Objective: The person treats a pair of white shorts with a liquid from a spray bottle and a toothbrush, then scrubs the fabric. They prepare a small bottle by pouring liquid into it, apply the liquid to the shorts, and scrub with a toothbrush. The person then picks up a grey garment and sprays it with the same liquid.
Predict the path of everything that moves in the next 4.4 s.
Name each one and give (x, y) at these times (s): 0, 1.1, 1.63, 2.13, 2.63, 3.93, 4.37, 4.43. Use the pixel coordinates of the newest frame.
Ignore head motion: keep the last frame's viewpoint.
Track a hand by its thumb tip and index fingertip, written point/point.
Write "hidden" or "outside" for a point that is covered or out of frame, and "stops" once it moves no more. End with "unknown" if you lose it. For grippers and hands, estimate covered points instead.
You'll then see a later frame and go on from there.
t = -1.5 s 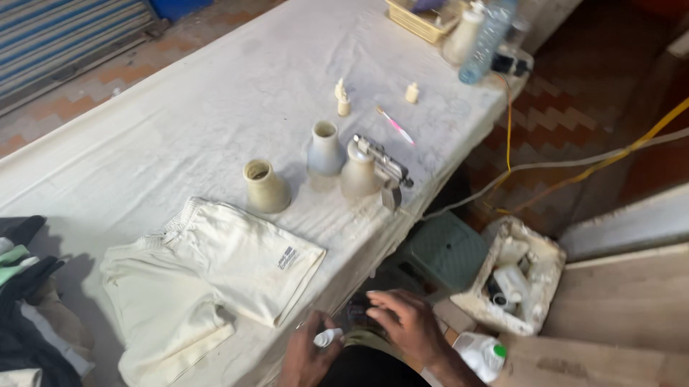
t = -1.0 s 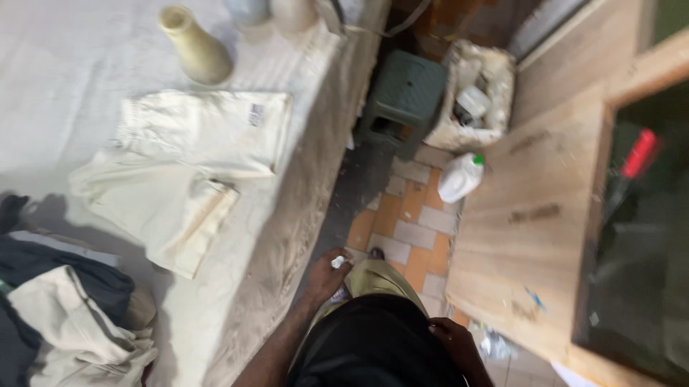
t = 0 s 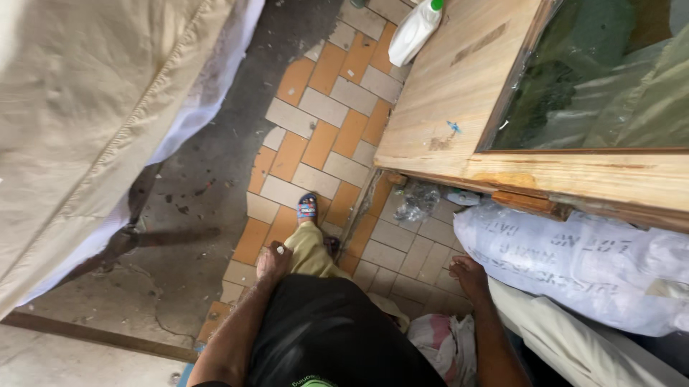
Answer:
small white dropper bottle: (280, 250) hidden hidden hidden outside outside outside outside
clear bottle with green cap: hidden hidden hidden (312, 69) outside outside stops
left hand: (293, 244)/(283, 241) (307, 208)/(299, 203) (287, 183)/(279, 179) (225, 136)/(215, 134) outside outside outside outside

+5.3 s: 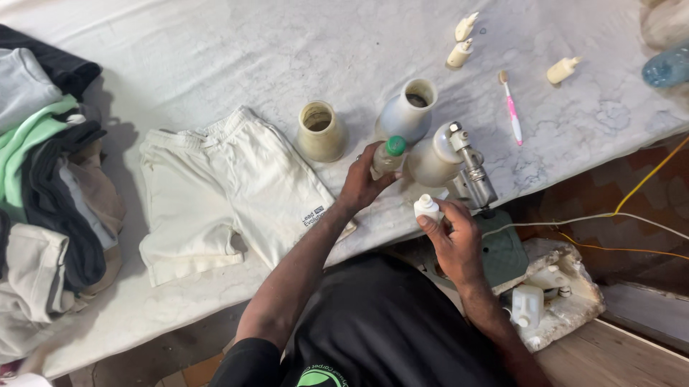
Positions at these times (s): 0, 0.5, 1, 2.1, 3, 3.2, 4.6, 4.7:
small white dropper bottle: (426, 209) (393, 177) (381, 174) (369, 68) (366, 54) (368, 53) (369, 48) (370, 48)
clear bottle with green cap: (388, 158) (321, 166) (299, 157) outside outside outside stops
left hand: (400, 180)/(386, 142) (319, 178)/(316, 139) (288, 162)/(301, 130) outside outside outside outside outside
right hand: (419, 217)/(426, 202) (389, 194)/(398, 167) (378, 189)/(386, 163) (360, 76)/(371, 52) (355, 58)/(364, 39) (357, 60)/(365, 42) (359, 56)/(369, 37) (359, 55)/(370, 37)

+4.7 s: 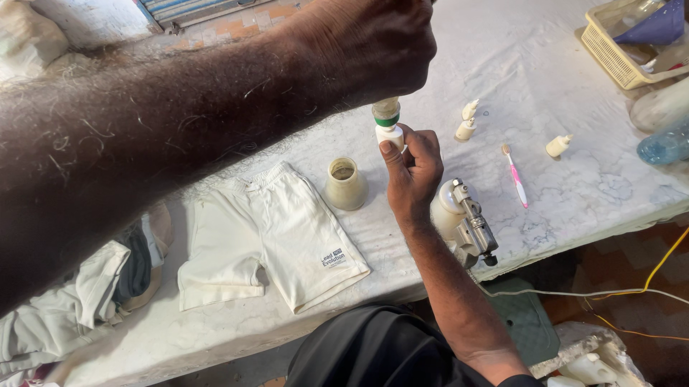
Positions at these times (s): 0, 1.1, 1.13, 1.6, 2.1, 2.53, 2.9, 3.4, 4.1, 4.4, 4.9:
clear bottle with green cap: (385, 110) (388, 113) (388, 113) (388, 115) (390, 113) (392, 112) (393, 112) (396, 112) stops
left hand: (350, 56)/(340, 48) (356, 57)/(346, 48) (357, 57)/(346, 48) (354, 59)/(346, 49) (357, 58)/(348, 47) (360, 57)/(352, 46) (361, 56)/(352, 45) (363, 56)/(357, 44) stops

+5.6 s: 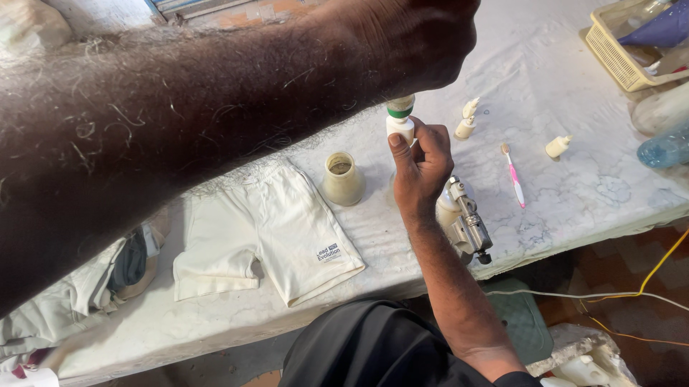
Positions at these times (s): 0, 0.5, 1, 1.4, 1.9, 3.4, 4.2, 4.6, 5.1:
small white dropper bottle: (401, 129) (402, 127) (401, 126) (401, 126) (401, 126) (373, 107) (360, 107) (359, 107) (364, 131)
clear bottle with green cap: (401, 105) (403, 104) (402, 103) (401, 103) (401, 103) (367, 82) (353, 81) (351, 80) (295, 95)
tiny white nozzle tip: (413, 142) (415, 141) (415, 140) (414, 140) (414, 138) (386, 118) (374, 118) (373, 118) hidden
left hand: (369, 47)/(366, 33) (368, 48)/(365, 33) (369, 47)/(366, 31) (369, 46)/(366, 32) (366, 44)/(365, 30) (352, 32)/(352, 12) (334, 27)/(335, 10) (324, 28)/(327, 12) (298, 101)/(302, 83)
right hand: (390, 135)/(401, 121) (392, 134)/(403, 119) (392, 132)/(403, 118) (391, 132)/(402, 117) (391, 130)/(402, 117) (364, 112)/(373, 100) (351, 113)/(360, 101) (351, 113)/(360, 101) (357, 136)/(366, 121)

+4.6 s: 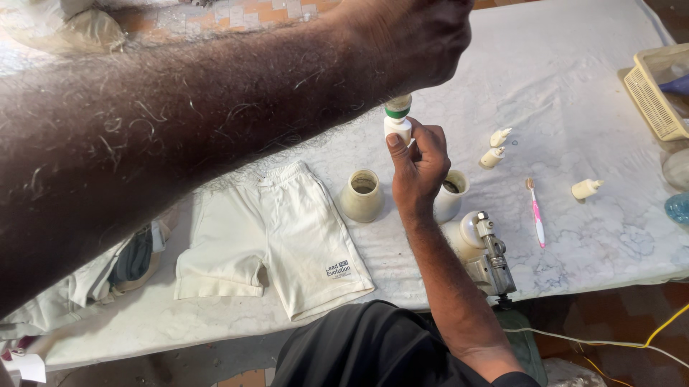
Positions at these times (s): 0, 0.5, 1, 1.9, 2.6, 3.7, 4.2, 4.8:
small white dropper bottle: (398, 129) (397, 152) (406, 222) (380, 210) (374, 189) (373, 166) (374, 161) (374, 159)
clear bottle with green cap: (398, 104) (333, 107) (301, 228) (314, 162) (302, 110) (354, 118) (359, 122) (362, 126)
left hand: (379, 46)/(387, 32) (335, 114)/(342, 96) (315, 238)/(307, 214) (308, 158)/(323, 147) (314, 123)/(317, 109) (345, 79)/(327, 70) (354, 76)/(331, 70) (356, 77)/(336, 70)
right hand: (390, 134)/(399, 122) (390, 158)/(401, 143) (399, 227)/(408, 214) (374, 219)/(385, 201) (367, 195)/(378, 175) (365, 174)/(377, 153) (366, 169)/(378, 149) (366, 167)/(378, 147)

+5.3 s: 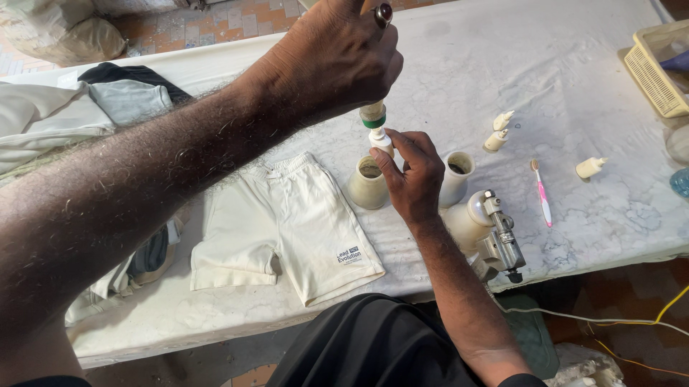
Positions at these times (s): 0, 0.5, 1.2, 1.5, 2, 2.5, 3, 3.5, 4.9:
small white dropper bottle: (381, 142) (380, 142) (380, 141) (381, 143) (391, 157) (403, 216) (402, 230) stops
clear bottle with green cap: (371, 111) (372, 111) (371, 111) (372, 110) (327, 93) (324, 207) (307, 232) (328, 240) outside
left hand: (361, 60)/(349, 49) (360, 57)/(346, 48) (365, 57)/(347, 47) (363, 62)/(345, 51) (344, 96)/(339, 90) (336, 219)/(328, 196) (323, 240)/(314, 221) (342, 253)/(333, 229) (377, 319)/(370, 298)
right hand: (374, 150)/(385, 131) (373, 150)/(384, 130) (373, 150)/(384, 130) (374, 151)/(385, 131) (384, 163)/(395, 143) (396, 218)/(405, 205) (396, 234)/(405, 219) (434, 252)/(428, 239) outside

